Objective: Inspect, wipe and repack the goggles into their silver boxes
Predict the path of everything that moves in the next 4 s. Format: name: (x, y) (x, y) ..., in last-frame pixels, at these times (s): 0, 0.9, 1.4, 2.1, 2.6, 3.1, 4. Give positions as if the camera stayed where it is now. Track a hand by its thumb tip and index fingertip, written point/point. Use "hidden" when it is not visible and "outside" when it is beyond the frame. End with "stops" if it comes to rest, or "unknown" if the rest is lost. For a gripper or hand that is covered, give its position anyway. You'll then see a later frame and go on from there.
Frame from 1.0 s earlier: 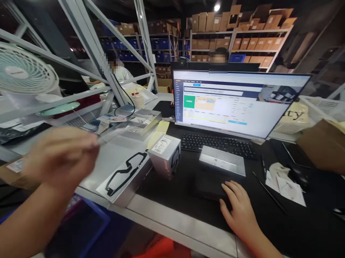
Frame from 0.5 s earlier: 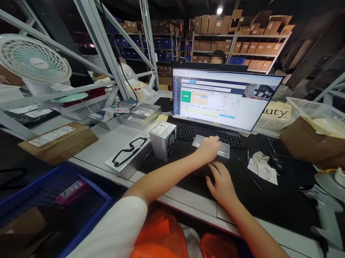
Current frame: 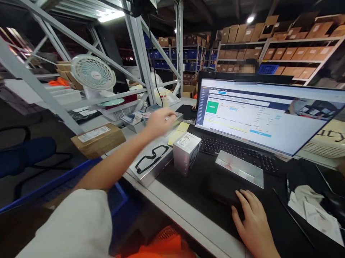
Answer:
black goggles case: (224, 189) (224, 189) (224, 189) (224, 189) (225, 191) (212, 193) (213, 197)
left hand: (172, 117)/(175, 116) (152, 119)/(150, 120) (158, 128)/(157, 127) (157, 116)/(157, 115) (202, 186)/(207, 181) (204, 181)/(194, 189) (214, 197)/(209, 196)
right hand: (234, 205)/(237, 190) (234, 202)/(236, 189) (235, 202)/(236, 189) (242, 202)/(240, 188) (252, 199)/(255, 207) (209, 204)/(213, 180) (219, 192)/(219, 198)

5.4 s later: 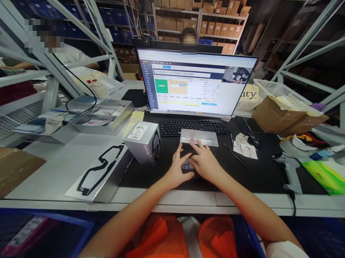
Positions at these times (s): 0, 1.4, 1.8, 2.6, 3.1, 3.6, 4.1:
black goggles case: (189, 165) (205, 165) (205, 160) (203, 135) (207, 138) (199, 136) (199, 136)
grey drawstring pouch: (187, 167) (262, 142) (254, 143) (244, 143) (231, 152) (219, 155) (219, 153)
left hand: (191, 173)/(192, 154) (194, 176)/(193, 170) (195, 170)/(189, 172) (194, 142)/(196, 135) (206, 146)/(208, 138) (215, 142)/(215, 145) (215, 159)/(217, 153)
right hand: (190, 161)/(191, 162) (274, 137)/(271, 136) (265, 137)/(263, 134) (257, 137)/(254, 137) (238, 140)/(237, 141) (225, 144)/(223, 149) (227, 146)/(221, 149)

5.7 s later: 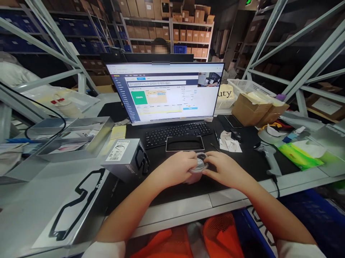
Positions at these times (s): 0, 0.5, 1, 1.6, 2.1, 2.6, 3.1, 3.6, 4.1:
black goggles case: (184, 144) (184, 144) (184, 144) (184, 144) (184, 144) (184, 144) (184, 144) (193, 145) (191, 144)
grey drawstring pouch: (196, 168) (203, 143) (190, 145) (198, 170) stops
white protective sleeve: hidden (225, 140) (227, 132) (203, 143) (221, 134) (219, 134) (218, 135) (217, 136) (216, 137)
left hand: (194, 169)/(193, 173) (194, 155)/(194, 138) (180, 139)/(177, 142) (203, 153)/(201, 152) (183, 137)/(184, 137) (184, 140)/(184, 143) (187, 140)/(186, 140) (192, 150)/(190, 147) (197, 148)/(188, 151)
right hand: (203, 171)/(202, 166) (219, 138)/(214, 141) (242, 127)/(237, 127) (215, 135)/(211, 136) (232, 132)/(228, 129) (235, 132)/(230, 128) (234, 132)/(230, 130) stops

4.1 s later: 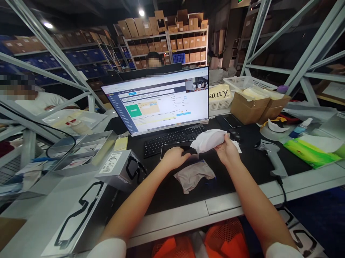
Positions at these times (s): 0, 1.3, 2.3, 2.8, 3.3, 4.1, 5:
grey drawstring pouch: (195, 176) (184, 143) (195, 148) stops
white protective sleeve: (209, 140) (217, 134) (176, 136) (176, 134) (178, 138) (182, 131) hidden
clear goggles with black arms: hidden hidden hidden hidden hidden (203, 123) (196, 129)
left hand: (190, 154)/(183, 157) (183, 148)/(184, 150) (176, 146)/(172, 138) (172, 144)/(166, 138) (173, 147)/(169, 139) (160, 140)/(162, 141) unknown
right hand: (225, 134)/(221, 133) (234, 133)/(230, 132) (181, 129)/(180, 129) (189, 131)/(188, 135) (188, 137)/(184, 134) (205, 118)/(205, 120) (204, 130)/(202, 127)

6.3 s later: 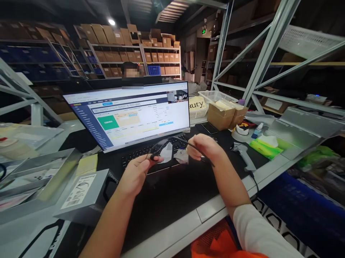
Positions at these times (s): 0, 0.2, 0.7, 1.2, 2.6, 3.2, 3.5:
clear goggles with black arms: (171, 145) (166, 139) (170, 144) (172, 146) (150, 159) (155, 152) (158, 150)
white wiping cloth: (205, 146) (205, 146) (205, 146) (205, 146) (150, 165) (172, 148) (177, 142)
left hand: (149, 159)/(156, 158) (151, 154)/(159, 152) (147, 149)/(158, 152) (173, 162)/(161, 144) (149, 163)/(151, 154) (145, 158)/(147, 147) (145, 157)/(145, 147)
right hand: (189, 139)/(195, 152) (174, 148)/(173, 153) (180, 134)/(180, 129) unknown

